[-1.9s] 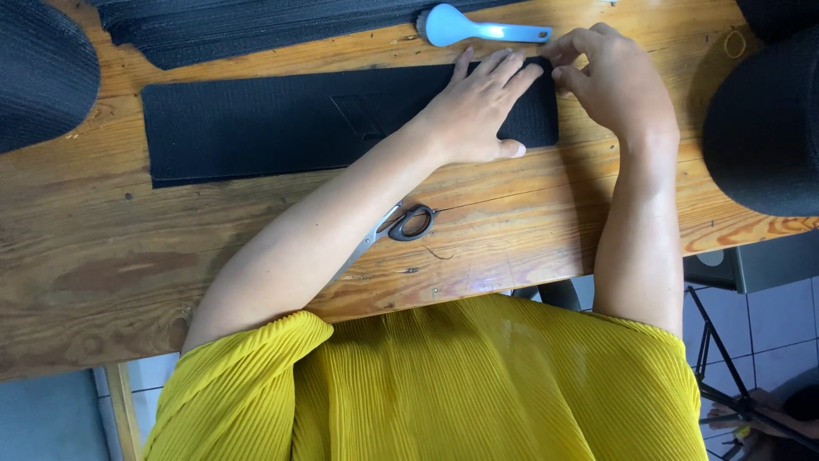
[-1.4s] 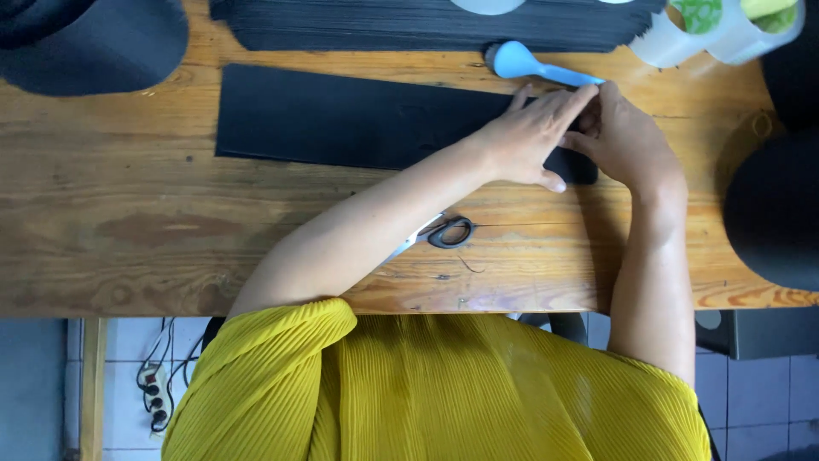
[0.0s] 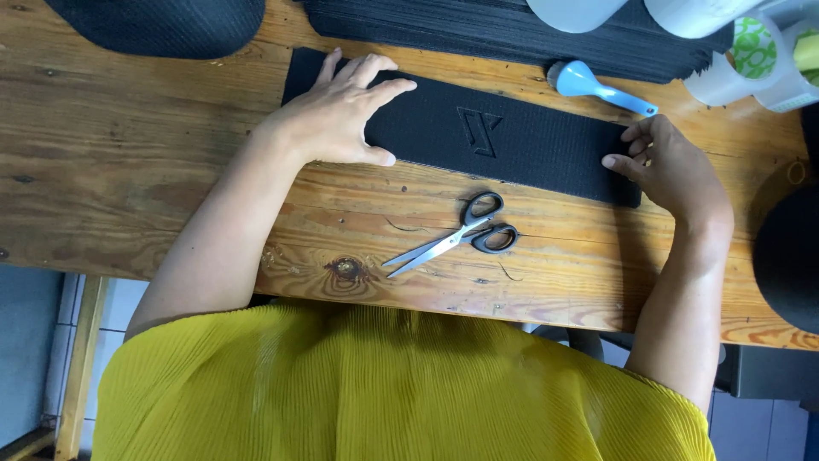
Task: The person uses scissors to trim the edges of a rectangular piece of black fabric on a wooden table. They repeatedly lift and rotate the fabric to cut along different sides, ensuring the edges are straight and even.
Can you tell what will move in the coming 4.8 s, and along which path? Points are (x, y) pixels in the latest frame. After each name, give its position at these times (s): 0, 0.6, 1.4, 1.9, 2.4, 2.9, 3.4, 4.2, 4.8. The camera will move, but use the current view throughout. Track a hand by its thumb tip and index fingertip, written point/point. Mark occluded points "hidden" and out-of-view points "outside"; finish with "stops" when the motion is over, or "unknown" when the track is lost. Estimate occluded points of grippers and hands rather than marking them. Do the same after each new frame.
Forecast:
black fabric strip with logo (two layers): (473, 131) (473, 131) (462, 135) (459, 132) (461, 131) (467, 134) (478, 135) (485, 137) (536, 159)
left hand: (390, 164)/(413, 85) (390, 153)/(411, 85) (391, 157)/(408, 86) (272, 62)/(263, 82) (299, 117)/(289, 45) (306, 132)/(299, 54) (322, 138)/(312, 69) (331, 122)/(328, 121) (389, 166)/(379, 169)
right hand: (610, 163)/(633, 143) (608, 163)/(629, 145) (439, 158)/(408, 123) (441, 156)/(410, 124) (446, 160)/(410, 124) (454, 164)/(421, 129) (468, 170)/(434, 136) (483, 172)/(448, 139) (513, 185)/(502, 165)

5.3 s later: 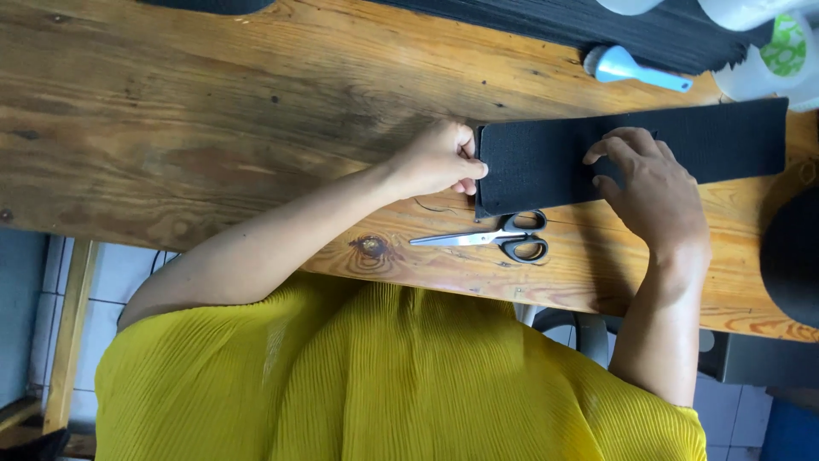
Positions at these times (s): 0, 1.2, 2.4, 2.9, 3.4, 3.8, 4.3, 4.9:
black fabric strip with logo (two layers): (631, 156) (646, 159) outside (512, 164) (389, 160) (371, 141) (364, 143) (359, 140)
left hand: (484, 171)/(472, 172) (495, 175)/(490, 173) outside (500, 168)/(445, 156) (422, 186)/(416, 194) (418, 175)/(410, 177) (560, 116)/(549, 84) (563, 116)/(552, 118)
right hand: (598, 181)/(591, 164) (496, 198)/(509, 184) unknown

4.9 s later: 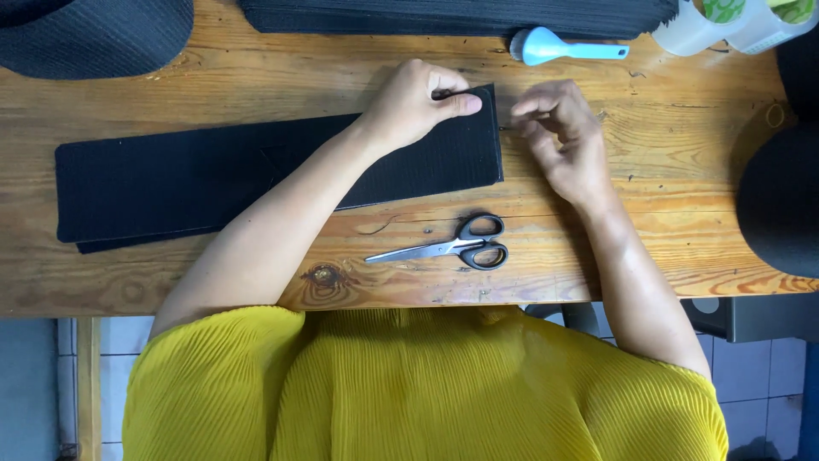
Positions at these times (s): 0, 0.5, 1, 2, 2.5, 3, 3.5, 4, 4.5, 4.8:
black fabric strip with logo (two layers): (282, 168) (281, 169) (282, 168) (280, 169) (292, 164) (323, 155) (406, 142) (441, 129) (448, 131) (440, 135)
left hand: (482, 106)/(476, 109) (486, 110)/(477, 110) (491, 142)/(434, 104) (487, 137)/(428, 102) (493, 138)/(438, 106) (516, 140)/(471, 109) (550, 145)/(566, 68) (259, 199)/(251, 81) (257, 208)/(251, 85) (249, 134)/(230, 82)
right hand: (530, 119)/(517, 115) (483, 158)/(511, 178) (487, 161)/(513, 180) (481, 259)/(479, 223) (502, 158)/(503, 155) (517, 157)/(528, 174) (577, 147)/(574, 150) (606, 140)/(608, 153) (611, 136)/(607, 143) (612, 134)/(616, 150)

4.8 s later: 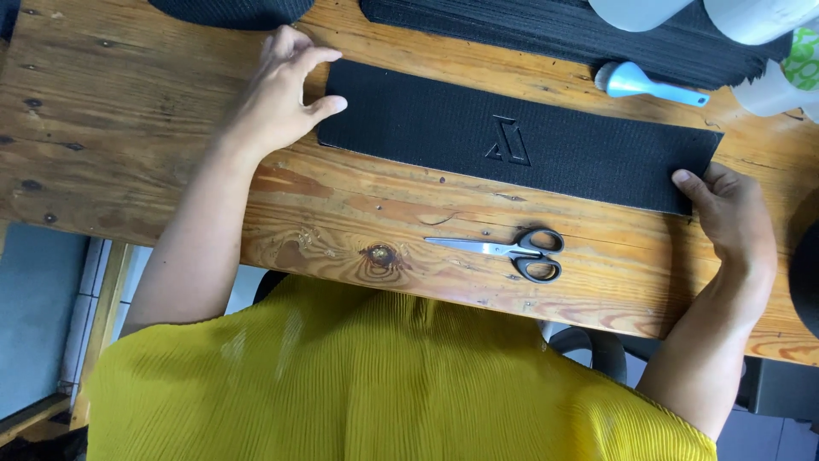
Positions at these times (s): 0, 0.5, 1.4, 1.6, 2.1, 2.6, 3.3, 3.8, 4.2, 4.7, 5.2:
black fabric strip with logo (two layers): (514, 141) (518, 135) (520, 131) (521, 132) (522, 128) (520, 128) stops
left hand: (340, 107)/(336, 56) (341, 97)/(341, 47) (338, 99)/(337, 73) (338, 99)/(333, 72) (341, 96)/(334, 77) (340, 95)/(356, 83) (331, 127)/(354, 79) (334, 130)/(355, 78) (329, 122)/(350, 74) stops
right hand: (679, 172)/(680, 188) (687, 167)/(700, 187) (690, 158)/(693, 171) (693, 158)/(694, 169) (697, 155)/(698, 168) (694, 154)/(702, 177) (694, 153)/(697, 171) (690, 152)/(695, 160) (692, 153)/(696, 166) (691, 152)/(694, 164) (689, 154)/(692, 159)

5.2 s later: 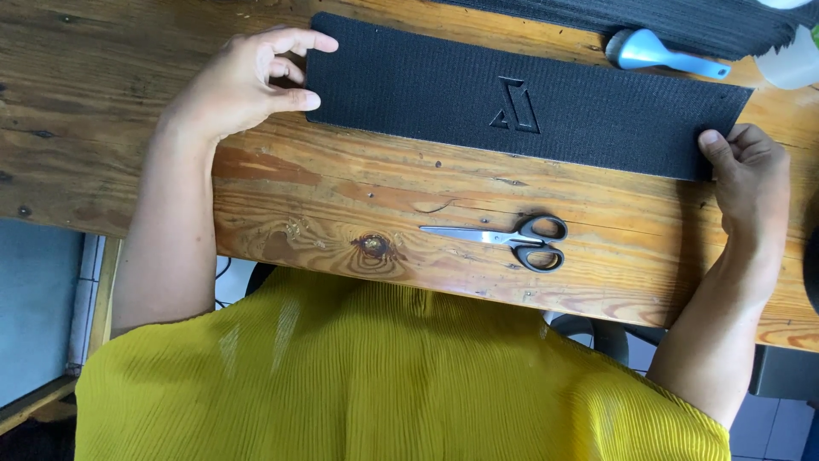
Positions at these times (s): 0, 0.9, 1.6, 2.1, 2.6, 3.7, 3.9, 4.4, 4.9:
black fabric strip with logo (two layers): (518, 104) (502, 108) (411, 129) (406, 127) (406, 123) (407, 127) (408, 128) (405, 127) (399, 124)
left hand: (313, 106)/(336, 51) (294, 107)/(317, 49) (205, 118)/(222, 64) (196, 115)/(210, 61) (195, 115)/(210, 59) (267, 92)/(259, 15) (560, 102)/(580, 54) (627, 146)/(602, 118) (615, 141)/(594, 121)
right hand: (705, 133)/(709, 138) (691, 141)/(704, 160) (606, 172)/(619, 190) (601, 169)/(623, 194) (604, 165)/(623, 192) (605, 164)/(623, 193) (606, 167)/(622, 194) (604, 167)/(615, 190) (600, 167)/(614, 192)

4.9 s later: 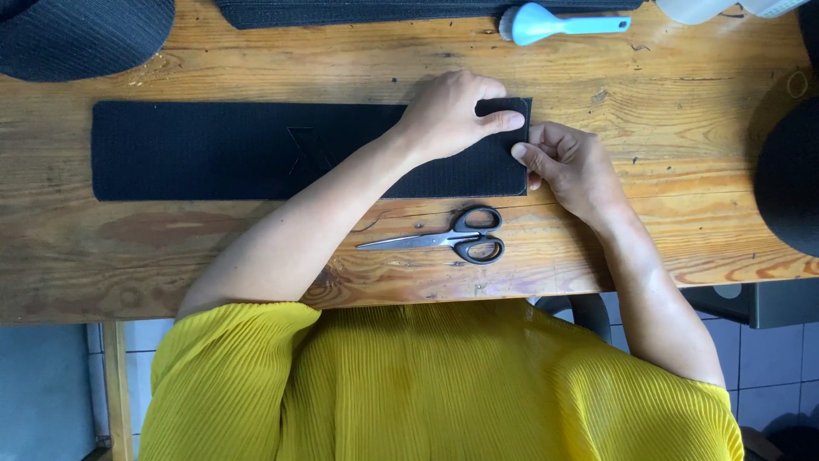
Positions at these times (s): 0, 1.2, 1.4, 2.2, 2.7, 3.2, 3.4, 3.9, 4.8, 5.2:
black-handled scissors: (443, 238) (443, 238) (443, 238) (443, 238) (443, 238) (443, 238) (443, 238) (443, 238) (444, 240) (477, 253)
left hand: (523, 118)/(504, 101) (521, 127)/(472, 116) (521, 126)/(473, 117) (520, 126)/(485, 112) (517, 115)/(480, 111) (520, 125)/(472, 114) (518, 125)/(474, 114) (523, 125)/(468, 110) stops
right hand: (516, 146)/(535, 168) (514, 149)/(526, 165) (515, 148)/(525, 166) (515, 146)/(530, 164) (514, 146)/(534, 163) (515, 147)/(528, 164) (517, 145)/(525, 160) (516, 231)/(508, 220) (492, 235)/(482, 214) (523, 246)/(505, 224)

